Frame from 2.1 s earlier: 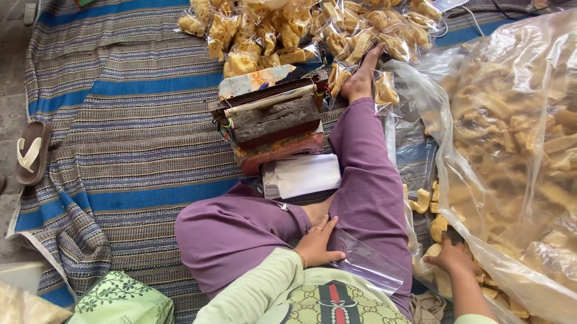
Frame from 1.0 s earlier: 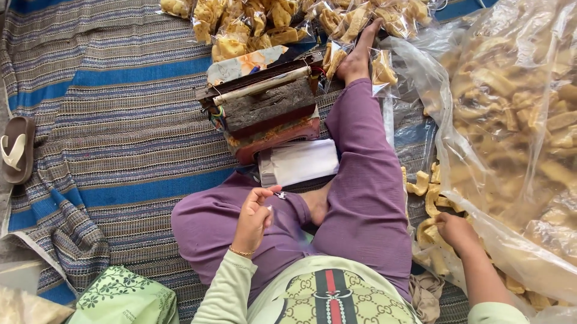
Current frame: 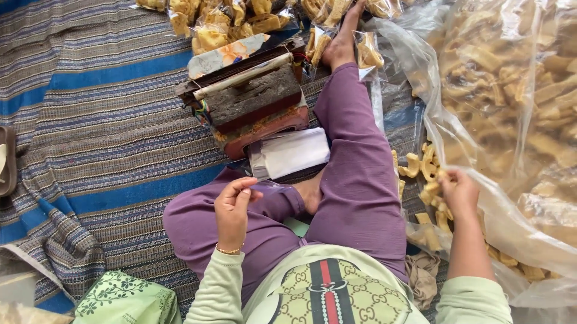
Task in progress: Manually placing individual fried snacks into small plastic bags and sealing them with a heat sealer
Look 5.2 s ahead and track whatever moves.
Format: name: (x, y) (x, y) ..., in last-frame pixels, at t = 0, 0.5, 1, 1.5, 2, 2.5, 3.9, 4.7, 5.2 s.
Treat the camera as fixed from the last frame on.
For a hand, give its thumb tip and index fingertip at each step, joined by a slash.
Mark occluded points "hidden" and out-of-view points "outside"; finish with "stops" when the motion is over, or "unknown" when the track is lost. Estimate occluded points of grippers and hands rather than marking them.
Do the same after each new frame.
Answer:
small clear plastic bag: (273, 198) (309, 194) (297, 197) (294, 193) (297, 186) (305, 195) (315, 200) (309, 208) (305, 203)
curved fried snack strips: (433, 188) (324, 172) (306, 179) (293, 184) (297, 175) (305, 197) (309, 202) (297, 211) (299, 212)
thick curved fried snack: hidden hidden hidden hidden hidden hidden (349, 169) (327, 204) (317, 193)
left hand: (248, 191)/(255, 181) (309, 197)/(312, 175) (290, 193)/(296, 172) (285, 187)/(284, 160) (291, 189)/(292, 162) (298, 194)/(291, 154) (316, 222)/(318, 177) (298, 213)/(321, 187) (307, 201)/(316, 191)
right hand: (440, 178)/(443, 173) (336, 170)/(340, 155) (314, 173)/(315, 162) (302, 204)/(286, 169) (294, 182)/(299, 168) (306, 197)/(315, 196) (387, 164)/(362, 156) (343, 181)/(334, 188) (318, 204)/(321, 194)

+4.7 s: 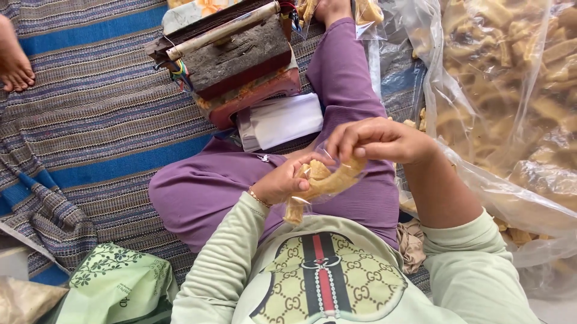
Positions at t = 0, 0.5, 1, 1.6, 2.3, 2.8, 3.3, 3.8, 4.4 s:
small clear plastic bag: (317, 182) (315, 177) (318, 190) (314, 165) (301, 166) (294, 160) (282, 152) (250, 83) (251, 85)
curved fried snack strips: (305, 184) (308, 186) (309, 202) (310, 174) (297, 166) (294, 160) (280, 153) (250, 91) (253, 93)
thick curved fried snack: (339, 177) (327, 167) (324, 197) (319, 164) (304, 164) (295, 158) (282, 150) (251, 80) (253, 82)
left hand: (307, 186)/(330, 161) (316, 174)/(325, 165) (313, 171)/(328, 169) (315, 159)/(309, 122) (303, 166)/(303, 133) (273, 158)/(273, 158) (259, 153)/(260, 145) (223, 67)/(223, 71) (215, 62)/(215, 63)
right hand: (357, 153)/(347, 161) (328, 177)/(332, 167) (329, 177)/(332, 178) (325, 135)/(329, 118) (320, 145)/(318, 140) (317, 159)/(320, 158) (308, 154)/(306, 151) (269, 45)/(266, 44) (265, 39)/(267, 40)

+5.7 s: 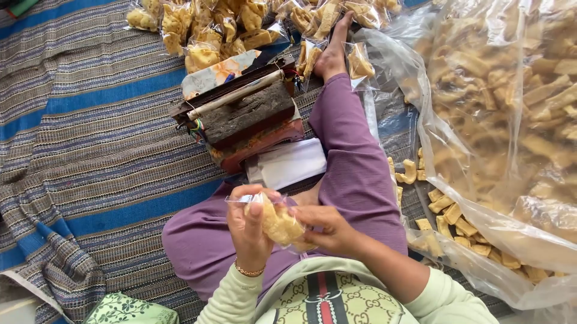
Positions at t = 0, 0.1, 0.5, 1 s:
small clear plastic bag: (275, 221) (288, 203) hidden hidden
curved fried snack strips: (279, 225) (291, 207) hidden hidden
thick curved fried snack: (276, 219) (285, 201) hidden hidden
left hand: (254, 205)/(257, 184) (247, 204)/(254, 172) (293, 181)/(284, 168) (284, 181)/(272, 165)
right hand: (298, 236)/(291, 212) (313, 215)/(311, 200) (405, 164)/(405, 151) (458, 187)/(471, 182)

